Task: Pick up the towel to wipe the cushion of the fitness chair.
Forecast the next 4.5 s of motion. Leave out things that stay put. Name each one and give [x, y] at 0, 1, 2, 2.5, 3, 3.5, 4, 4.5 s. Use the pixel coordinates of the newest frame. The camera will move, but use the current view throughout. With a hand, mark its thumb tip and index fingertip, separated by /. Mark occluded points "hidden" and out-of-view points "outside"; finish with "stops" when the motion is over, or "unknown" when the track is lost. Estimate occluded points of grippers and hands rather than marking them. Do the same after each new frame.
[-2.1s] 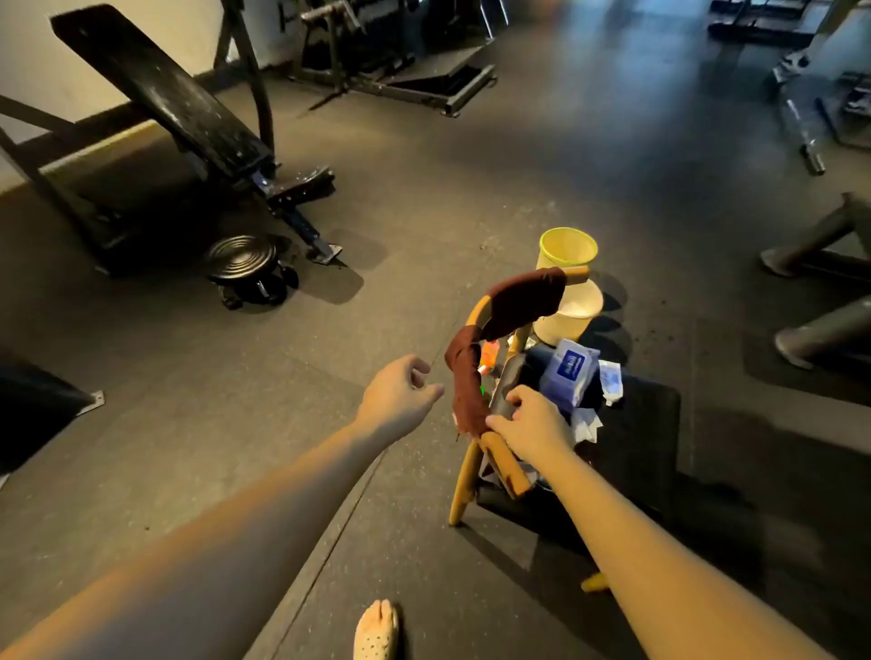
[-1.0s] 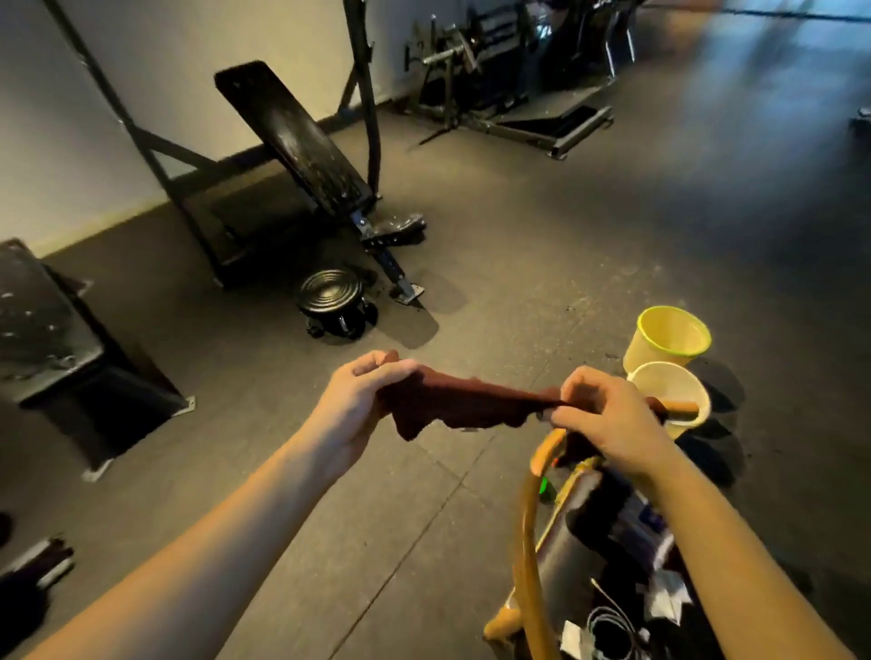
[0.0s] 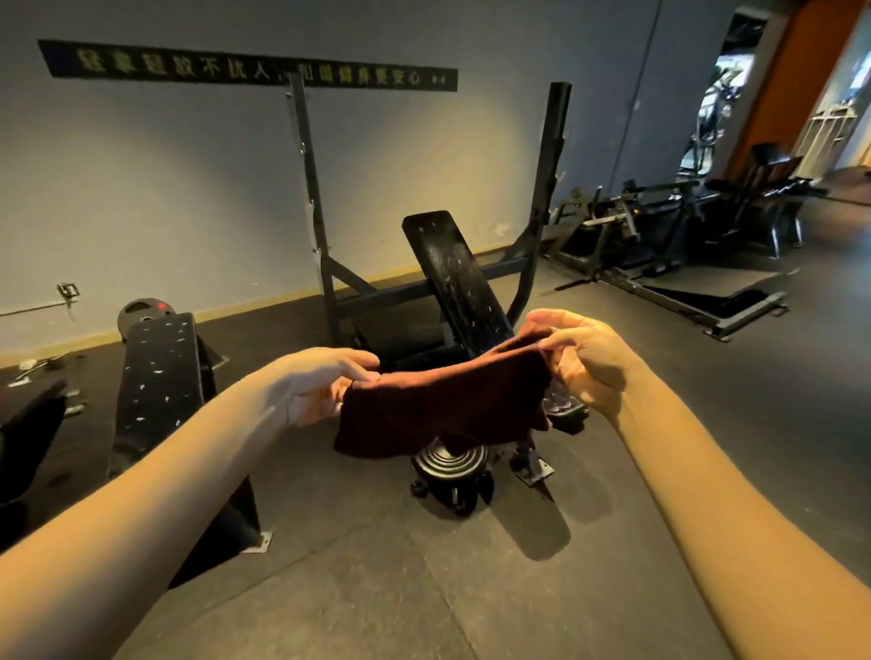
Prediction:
reddish-brown towel: [449, 404] [446, 244] [475, 278] [514, 268] [539, 275] [524, 300] [514, 346] [535, 368]
left hand: [375, 382]/[386, 360] [400, 235]/[406, 223] [460, 276]/[457, 274] [514, 267]/[515, 270] [534, 257]/[530, 264] [518, 302]/[521, 302] [521, 347]/[511, 346] [534, 371]/[537, 367]
right hand: [544, 354]/[526, 323] [497, 229]/[484, 221] [489, 281]/[490, 282] [526, 275]/[515, 268] [543, 271]/[542, 276] [532, 303]/[533, 302] [520, 350]/[522, 345] [569, 385]/[568, 382]

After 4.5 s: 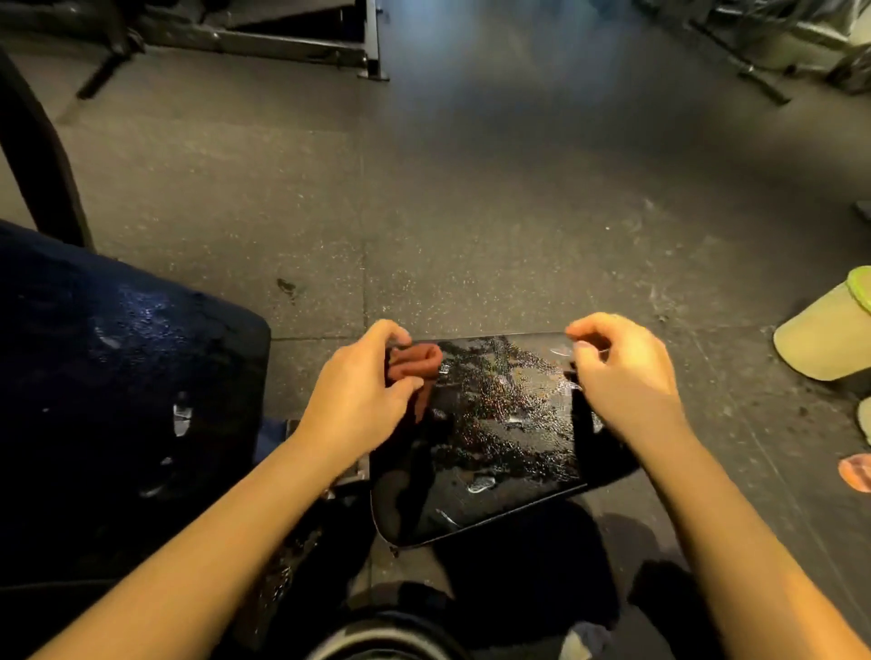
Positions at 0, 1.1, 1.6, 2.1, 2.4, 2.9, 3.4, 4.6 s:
reddish-brown towel: [415, 365] [480, 492] [412, 447] [409, 396] [503, 464] [485, 502] [459, 481] [397, 381]
left hand: [414, 376]/[414, 355] [464, 505]/[486, 486] [407, 460]/[417, 442] [406, 401]/[410, 389] [483, 476]/[510, 463] [461, 510]/[496, 499] [443, 487]/[469, 477] [388, 392]/[409, 380]
right hand: [583, 346]/[562, 336] [574, 367]/[599, 383] [587, 370]/[594, 348] [602, 360]/[600, 342] [618, 362]/[608, 342] [614, 363]/[598, 356] [608, 364]/[596, 366] [607, 368]/[599, 370]

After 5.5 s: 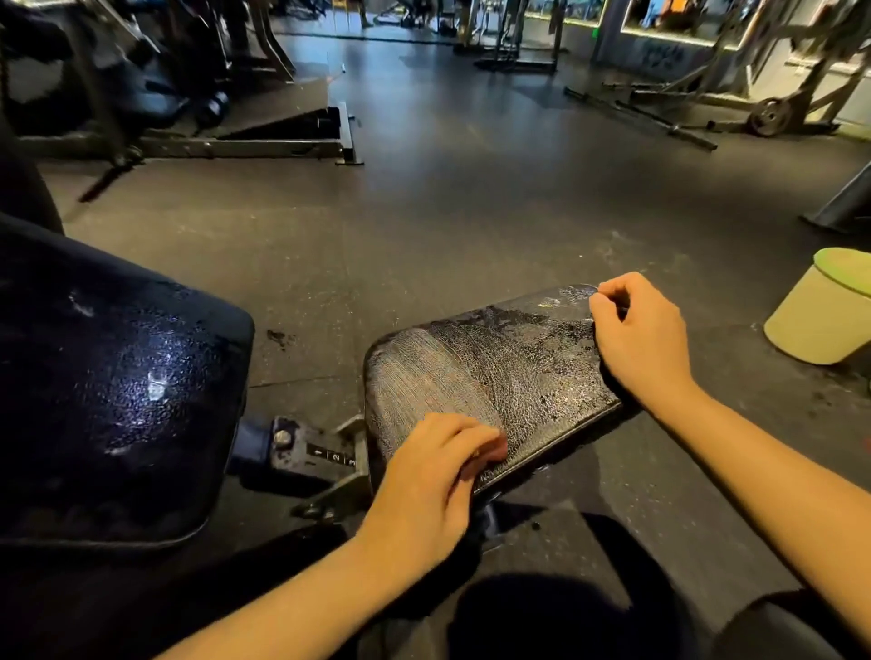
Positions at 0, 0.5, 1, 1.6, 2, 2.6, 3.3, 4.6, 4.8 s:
reddish-brown towel: [487, 453] [544, 414] [502, 435] [414, 463] [418, 404] [482, 448] [455, 331] [491, 430] [446, 328]
left hand: [473, 464]/[496, 437] [529, 417]/[551, 399] [485, 451]/[514, 428] [405, 479]/[413, 463] [409, 416]/[421, 398] [475, 450]/[494, 431] [460, 330]/[466, 322] [484, 427]/[501, 411] [446, 332]/[453, 317]
right hand: [599, 295]/[596, 302] [618, 297]/[601, 302] [628, 308]/[606, 303] [619, 322]/[604, 311] [620, 322]/[607, 312] [618, 326]/[605, 319] [611, 322]/[601, 315] stops

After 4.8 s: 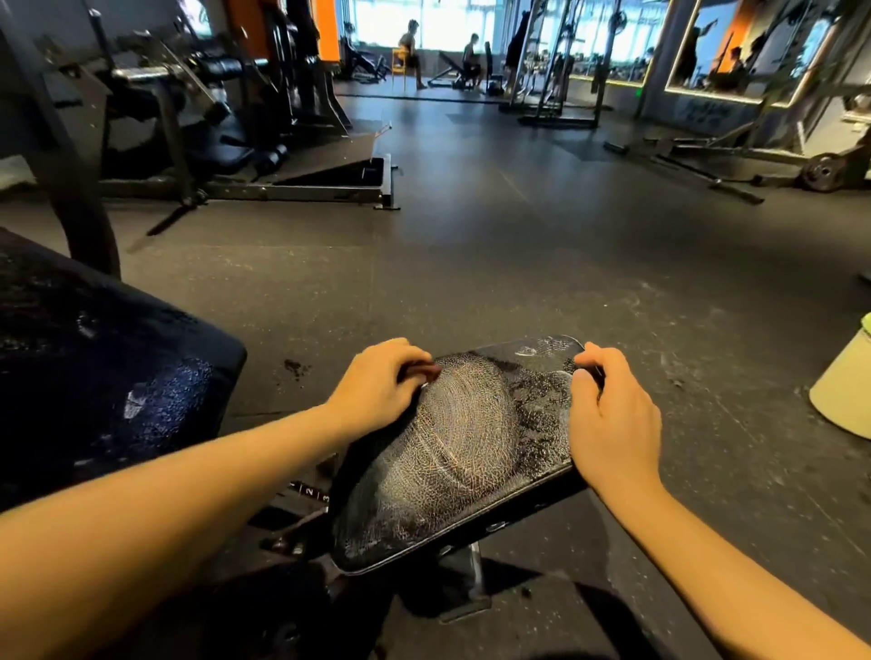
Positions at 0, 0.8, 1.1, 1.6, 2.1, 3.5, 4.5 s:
reddish-brown towel: [423, 370] [388, 435] [439, 445] [425, 436] [400, 471] [416, 369] [436, 358]
left hand: [422, 375]/[432, 360] [380, 438]/[394, 426] [423, 458]/[442, 439] [413, 447]/[429, 433] [390, 481]/[408, 463] [413, 372]/[422, 360] [433, 360]/[443, 350]
right hand: [586, 374]/[576, 365] [581, 376]/[570, 369] [581, 377]/[569, 371] [581, 377]/[572, 375] [583, 377]/[571, 375] [580, 377]/[567, 374] [576, 375]/[563, 377]

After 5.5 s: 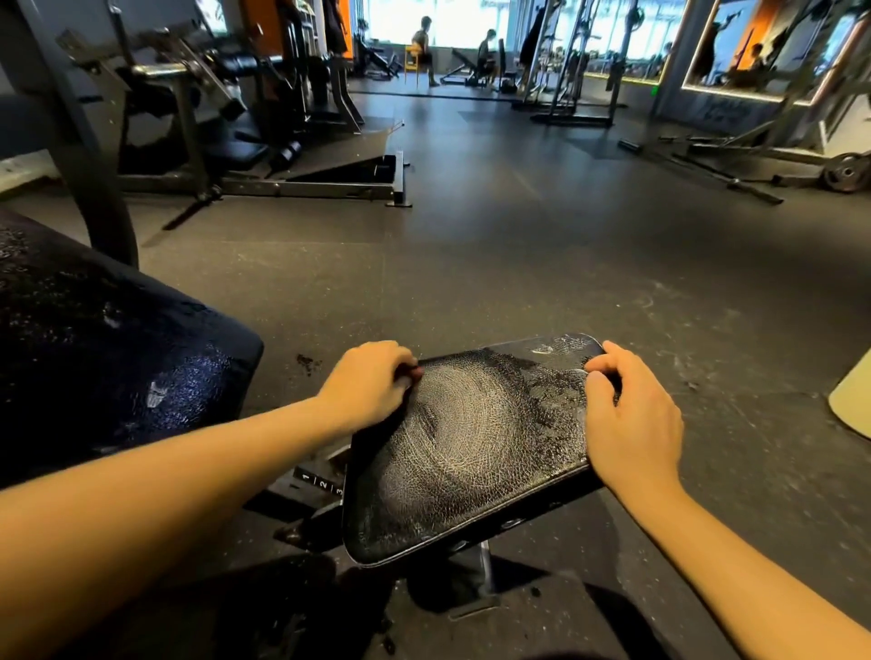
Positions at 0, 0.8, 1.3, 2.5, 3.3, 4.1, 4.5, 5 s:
reddish-brown towel: [410, 373] [405, 477] [393, 447] [398, 485] [383, 425] [432, 480] [434, 391] [447, 385]
left hand: [411, 378]/[420, 364] [386, 480]/[404, 470] [381, 452]/[398, 439] [391, 499]/[403, 477] [380, 433]/[391, 418] [423, 482]/[437, 470] [428, 397]/[440, 384] [442, 393]/[453, 381]

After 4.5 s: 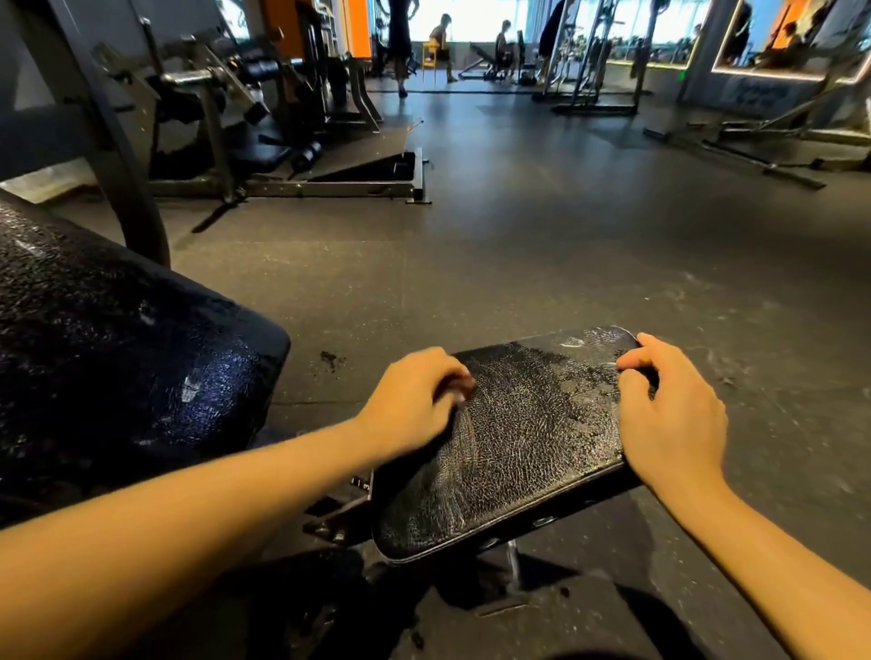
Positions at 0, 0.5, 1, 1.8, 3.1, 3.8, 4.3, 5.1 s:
reddish-brown towel: [460, 385] [473, 379] [488, 369] [499, 349] [513, 498] [426, 363] [422, 368] [518, 450]
left hand: [453, 392]/[466, 377] [468, 387]/[479, 375] [484, 373]/[495, 361] [500, 353]/[510, 341] [499, 498]/[526, 482] [428, 366]/[437, 356] [422, 369]/[429, 360] [514, 452]/[535, 438]
right hand: [635, 374]/[613, 367] [636, 376]/[614, 370] [635, 376]/[612, 370] [632, 373]/[612, 372] [635, 373]/[632, 354] [637, 367]/[639, 334] stops

